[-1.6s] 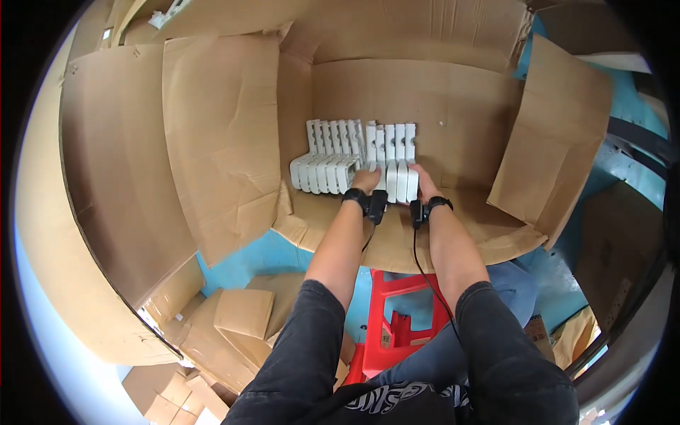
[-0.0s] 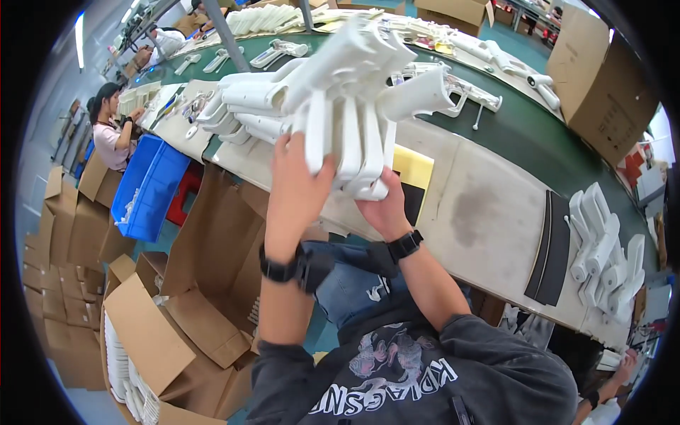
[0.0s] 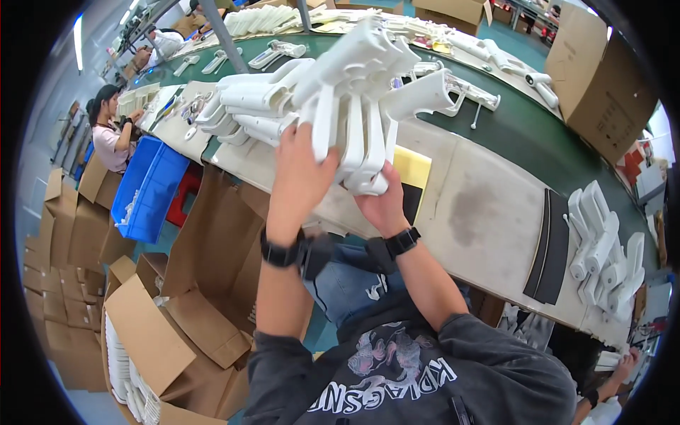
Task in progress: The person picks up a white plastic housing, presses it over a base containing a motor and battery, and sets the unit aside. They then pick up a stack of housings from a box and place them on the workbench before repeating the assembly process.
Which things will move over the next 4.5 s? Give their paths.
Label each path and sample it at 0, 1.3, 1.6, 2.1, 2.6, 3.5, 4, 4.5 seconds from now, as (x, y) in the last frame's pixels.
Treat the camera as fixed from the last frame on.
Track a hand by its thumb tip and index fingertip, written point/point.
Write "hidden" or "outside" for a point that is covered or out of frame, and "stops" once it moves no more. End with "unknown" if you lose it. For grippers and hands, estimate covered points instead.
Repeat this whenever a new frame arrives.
stack of white plastic housings: (356, 104) (348, 125) (351, 122) (378, 136) (382, 136) (372, 132) (373, 131) (378, 133)
left hand: (328, 155)/(310, 134) (338, 133)/(303, 130) (348, 142)/(345, 139) (347, 159)/(347, 143) (322, 137)/(322, 137) (320, 119)/(349, 123) (324, 123)/(335, 123) (331, 109)/(344, 118)
right hand: (379, 163)/(357, 143) (361, 131)/(373, 130) (367, 134)/(366, 135) (371, 175)/(370, 152) (439, 157)/(449, 109) (407, 122)/(391, 95) (403, 129)/(390, 89) (428, 111)/(419, 121)

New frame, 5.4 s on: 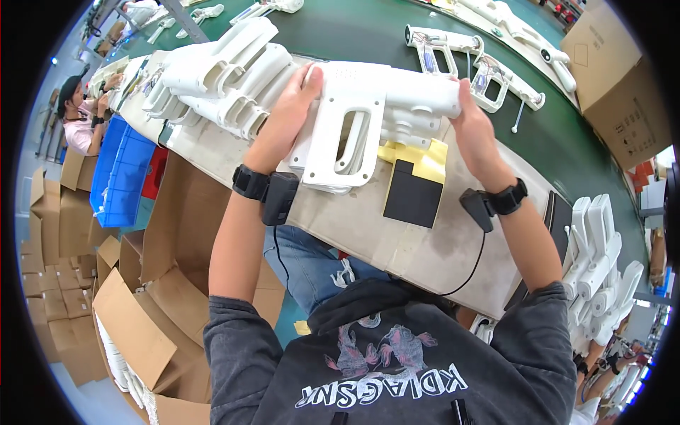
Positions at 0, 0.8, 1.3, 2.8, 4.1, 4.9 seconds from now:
stack of white plastic housings: (367, 115) (360, 114) (360, 112) (319, 91) (301, 90) (301, 90)
yellow sheet with black foam pads: (415, 183) (415, 183) (415, 183) (415, 183) (445, 237) (372, 258)
white base with motor and battery: (505, 84) (505, 84) (505, 84) (505, 84) (536, 105) (473, 204)
left hand: (309, 65)/(323, 67) (308, 47)/(308, 71) (341, 210)/(289, 145) (304, 161)/(250, 137) (435, 212)/(432, 191) (356, 239)/(354, 208)
right hand: (466, 81)/(446, 78) (460, 77)/(448, 78) (471, 82)/(435, 107) (410, 99)/(389, 102) (512, 133)/(512, 126) (444, 267)/(449, 251)

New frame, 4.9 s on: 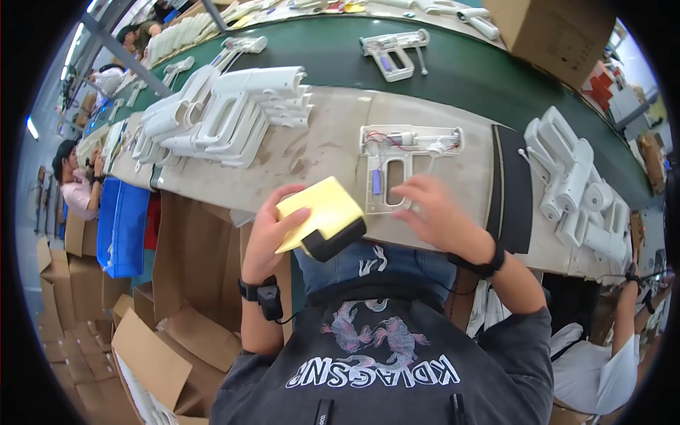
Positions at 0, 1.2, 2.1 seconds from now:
yellow sheet with black foam pads: (322, 218) (366, 215) (382, 206)
left hand: (307, 207)/(304, 187) (361, 206)/(362, 190) (384, 196)/(385, 179)
right hand: (399, 217)/(397, 200) (450, 160)/(442, 149) (397, 238)/(386, 217)

